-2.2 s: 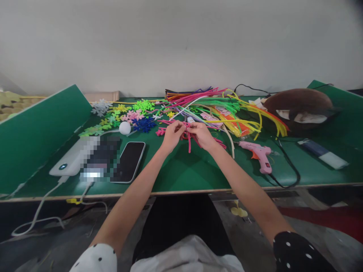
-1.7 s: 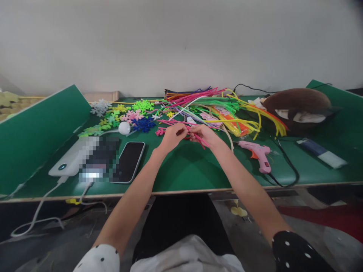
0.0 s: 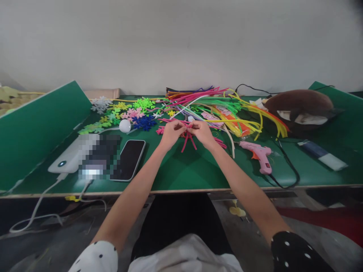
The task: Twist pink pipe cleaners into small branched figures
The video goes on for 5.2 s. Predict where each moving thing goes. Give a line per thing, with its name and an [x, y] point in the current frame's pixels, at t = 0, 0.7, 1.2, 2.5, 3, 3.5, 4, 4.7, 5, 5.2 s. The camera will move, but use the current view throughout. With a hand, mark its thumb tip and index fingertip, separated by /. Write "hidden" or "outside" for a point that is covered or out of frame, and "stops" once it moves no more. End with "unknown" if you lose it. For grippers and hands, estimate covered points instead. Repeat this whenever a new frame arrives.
left hand: [187, 128]/[185, 129] [188, 128]/[187, 128] [188, 128]/[191, 129] [189, 126]/[193, 127] [187, 132]/[191, 130] [186, 128]/[186, 132] stops

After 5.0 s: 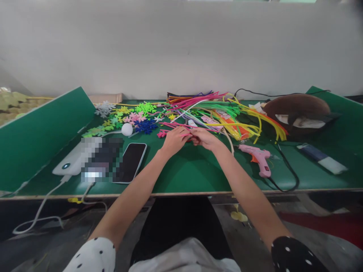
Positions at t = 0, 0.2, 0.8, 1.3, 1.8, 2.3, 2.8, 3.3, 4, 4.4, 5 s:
pink pipe cleaner figure with long stems: [189, 134] [187, 133] [187, 134] [186, 134] [187, 132] [188, 130] [189, 129] [188, 128] [185, 127] [184, 130] [182, 132]
left hand: [190, 134]/[189, 136] [189, 132]/[188, 137] [188, 133]/[189, 135] [186, 131]/[187, 135] [186, 132]/[187, 136] [186, 130]/[189, 131] [186, 129]/[187, 129] [186, 131]/[188, 129] [187, 129]/[186, 132] [182, 134]/[182, 137] [163, 131]/[163, 127]
right hand: [187, 130]/[191, 136] [186, 128]/[192, 134] [188, 125]/[191, 135] [185, 127]/[190, 133] [185, 128]/[190, 133] [190, 126]/[190, 125] [193, 122]/[195, 125] [188, 128]/[190, 126] [187, 132]/[187, 132] [188, 132]/[186, 135] [190, 129]/[187, 132]

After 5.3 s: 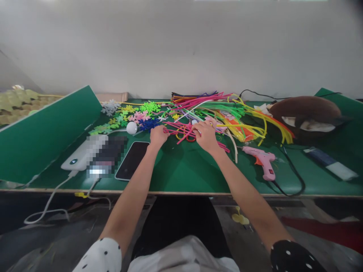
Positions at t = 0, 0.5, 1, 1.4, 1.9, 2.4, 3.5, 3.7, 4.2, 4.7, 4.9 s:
small pink branched pipe cleaner piece: [167, 131] [170, 127] [170, 120] [182, 127] [184, 129] [185, 129] [184, 129] [184, 129] [183, 130] stops
left hand: [169, 134]/[167, 130] [167, 127]/[169, 121] [168, 120]/[167, 115] [180, 127]/[180, 124] [182, 130]/[186, 126] [187, 133]/[188, 128] [185, 128]/[185, 127] [184, 128]/[184, 126] [182, 127]/[183, 126] [184, 132]/[185, 132] [183, 132]/[184, 132]
right hand: [196, 130]/[192, 132] [195, 131]/[191, 134] [196, 129]/[191, 133] [191, 132]/[186, 135] [192, 133]/[186, 136] [193, 132]/[186, 135] [189, 131]/[187, 134] [189, 131]/[187, 134] [186, 134]/[183, 137] stops

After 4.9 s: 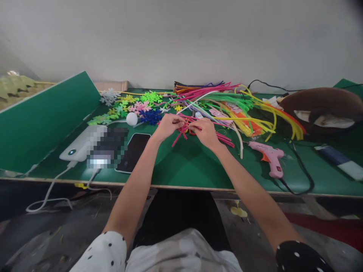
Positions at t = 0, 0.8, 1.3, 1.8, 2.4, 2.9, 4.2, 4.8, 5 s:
pink pipe cleaner figure with long stems: [184, 129] [184, 127] [185, 126] [186, 124] [189, 123] [190, 122] [189, 124] stops
left hand: [186, 124]/[187, 124] [186, 122]/[187, 122] [187, 122]/[190, 119] [187, 124]/[188, 114] [185, 119]/[184, 121] [192, 124]/[188, 128] [193, 124]/[193, 125] [190, 127]/[191, 128] [189, 129]/[191, 129]
right hand: [190, 126]/[186, 129] [190, 126]/[187, 130] [191, 126]/[188, 130] [191, 125]/[188, 128] [196, 121]/[192, 125] [196, 121]/[193, 125] [192, 123]/[194, 124] [191, 125]/[188, 124] [191, 127]/[187, 126]

